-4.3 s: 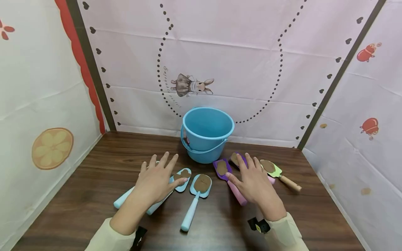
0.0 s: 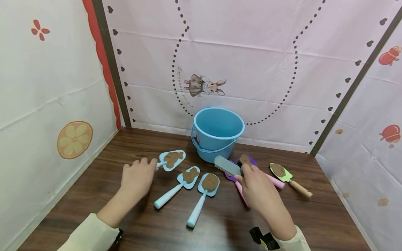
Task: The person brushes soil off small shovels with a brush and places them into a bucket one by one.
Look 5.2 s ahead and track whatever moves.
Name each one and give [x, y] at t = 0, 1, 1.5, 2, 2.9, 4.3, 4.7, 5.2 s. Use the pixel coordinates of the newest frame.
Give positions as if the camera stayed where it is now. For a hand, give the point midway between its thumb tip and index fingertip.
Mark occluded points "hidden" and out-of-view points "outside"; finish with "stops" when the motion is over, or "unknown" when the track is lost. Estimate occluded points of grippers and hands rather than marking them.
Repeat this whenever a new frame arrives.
grey-green scrub brush: [234, 169] [218, 171] [223, 168] [228, 165] [231, 162] [230, 164] [223, 168] [236, 160]
light blue shovel: [160, 165] [200, 162] [201, 163] [200, 164] [201, 162] [201, 161] stops
left hand: [148, 168] [190, 170] [190, 171] [191, 172] [192, 170] [194, 170] [193, 168] [192, 165]
right hand: [230, 175] [216, 179] [221, 174] [226, 171] [227, 170] [227, 172] [221, 175] [230, 169]

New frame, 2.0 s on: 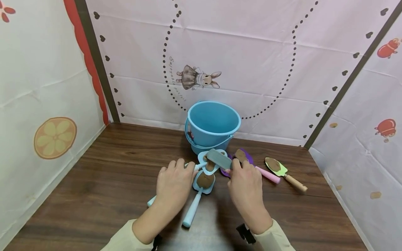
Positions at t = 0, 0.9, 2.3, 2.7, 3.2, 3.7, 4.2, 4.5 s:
grey-green scrub brush: [225, 163] [228, 160] [227, 162] [220, 166] [233, 158] [230, 160] [215, 169] [236, 157]
right hand: [222, 169] [224, 167] [223, 169] [217, 173] [227, 166] [227, 168] [216, 174] [231, 166]

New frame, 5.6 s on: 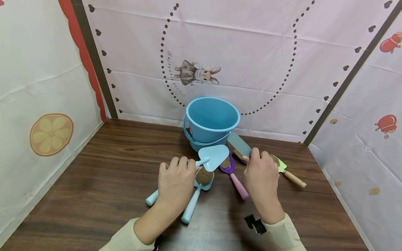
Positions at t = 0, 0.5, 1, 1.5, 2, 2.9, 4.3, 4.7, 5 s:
grey-green scrub brush: [246, 150] [243, 151] [241, 151] [231, 155] [217, 164] [223, 159] [225, 158] [221, 160] [220, 162]
left hand: [187, 167] [187, 168] [192, 168] [194, 168] [195, 170] stops
right hand: [240, 158] [239, 159] [236, 159] [227, 163] [215, 171] [220, 166] [219, 166] [217, 168] [216, 169]

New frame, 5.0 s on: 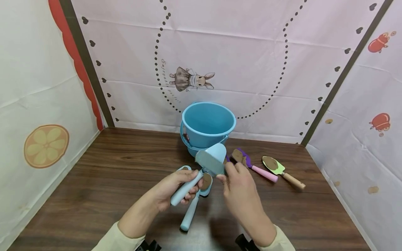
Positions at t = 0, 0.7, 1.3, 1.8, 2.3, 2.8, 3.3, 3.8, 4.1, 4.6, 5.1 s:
grey-green scrub brush: [217, 167] [243, 151] [241, 152] [243, 152] [243, 152] [243, 152] [242, 152] [241, 152] [241, 152] [237, 154] [237, 154]
light blue shovel: [199, 175] [200, 175] [199, 174] [201, 148] [200, 121] hidden hidden hidden hidden [191, 126] [191, 126]
left hand: [191, 177] [191, 179] [190, 178] [190, 153] [186, 128] [192, 124] [195, 126] [198, 125] [198, 127] [189, 165] [189, 166]
right hand: [213, 174] [236, 159] [234, 159] [237, 160] [238, 161] [237, 160] [236, 161] [236, 161] [236, 161] [231, 164] [231, 164]

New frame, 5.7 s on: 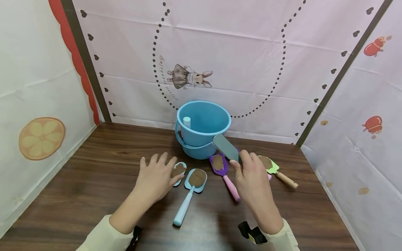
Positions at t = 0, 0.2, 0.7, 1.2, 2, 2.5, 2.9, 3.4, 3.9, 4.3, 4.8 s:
grey-green scrub brush: [232, 153] [231, 153] [232, 153] [232, 153] [223, 156] [215, 161] [214, 161] [225, 157] [224, 156] [224, 157] [230, 153]
light blue shovel: [177, 175] [177, 175] [170, 185] [172, 182] [202, 154] [200, 153] [198, 152] [204, 156] stops
left hand: [171, 167] [163, 177] [156, 188] [157, 179] [184, 154] [187, 159] [186, 159] [189, 162] stops
right hand: [226, 162] [225, 162] [225, 162] [227, 162] [218, 162] [211, 168] [210, 170] [222, 164] [219, 166] [220, 165] [227, 160]

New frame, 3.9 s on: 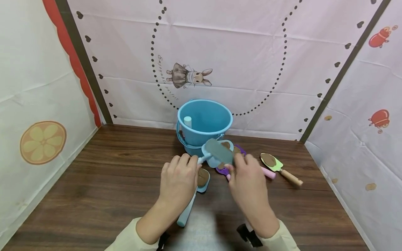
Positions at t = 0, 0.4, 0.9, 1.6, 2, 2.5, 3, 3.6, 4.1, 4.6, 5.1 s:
grey-green scrub brush: [226, 155] [226, 156] [233, 152] [228, 154] [218, 162] [240, 149] [227, 154] [217, 160] [220, 158] [242, 149] [249, 146]
right hand: [222, 165] [223, 164] [229, 159] [224, 162] [215, 168] [231, 157] [225, 162] [214, 167] [218, 164] [237, 157] [244, 154]

